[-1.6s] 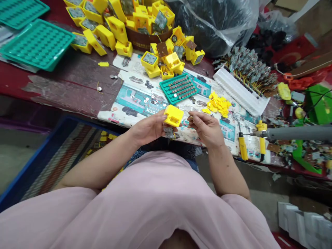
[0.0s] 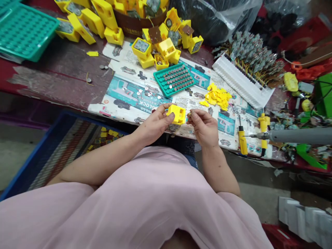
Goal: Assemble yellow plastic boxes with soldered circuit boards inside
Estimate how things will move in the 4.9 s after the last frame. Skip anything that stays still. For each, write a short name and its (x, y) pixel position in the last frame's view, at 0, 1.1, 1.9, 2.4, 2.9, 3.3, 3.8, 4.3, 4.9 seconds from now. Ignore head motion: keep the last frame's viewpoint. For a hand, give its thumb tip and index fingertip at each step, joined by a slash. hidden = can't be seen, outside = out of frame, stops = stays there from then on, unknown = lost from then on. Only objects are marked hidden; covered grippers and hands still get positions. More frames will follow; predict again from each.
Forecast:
yellow plastic box: (177, 115) (175, 116) (174, 114) (173, 114) (161, 109) (161, 107) (166, 110) (169, 104) (164, 106)
small wired circuit board: (173, 128) (173, 128) (172, 127) (171, 127) (161, 122) (161, 121) (165, 125) (169, 119) (176, 121)
left hand: (178, 113)/(176, 106) (180, 120)/(179, 106) (175, 115)/(174, 104) (176, 116)/(174, 105) (161, 108)/(161, 99) (160, 106)/(160, 98) (168, 111)/(167, 102) (168, 104)/(167, 98) (172, 108)/(161, 97)
right hand: (191, 114)/(190, 111) (185, 123)/(180, 119) (187, 118)/(185, 115) (180, 117)/(177, 115) (177, 90)/(175, 89) (173, 95)/(172, 97) (175, 112)/(170, 111) (185, 100)/(177, 97) (174, 127)/(173, 114)

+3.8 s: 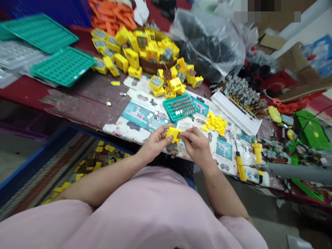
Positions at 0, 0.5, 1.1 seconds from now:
small wired circuit board: (172, 147) (177, 143) (182, 144)
right hand: (181, 136)/(177, 134) (191, 127)/(182, 122) (181, 150)/(179, 137)

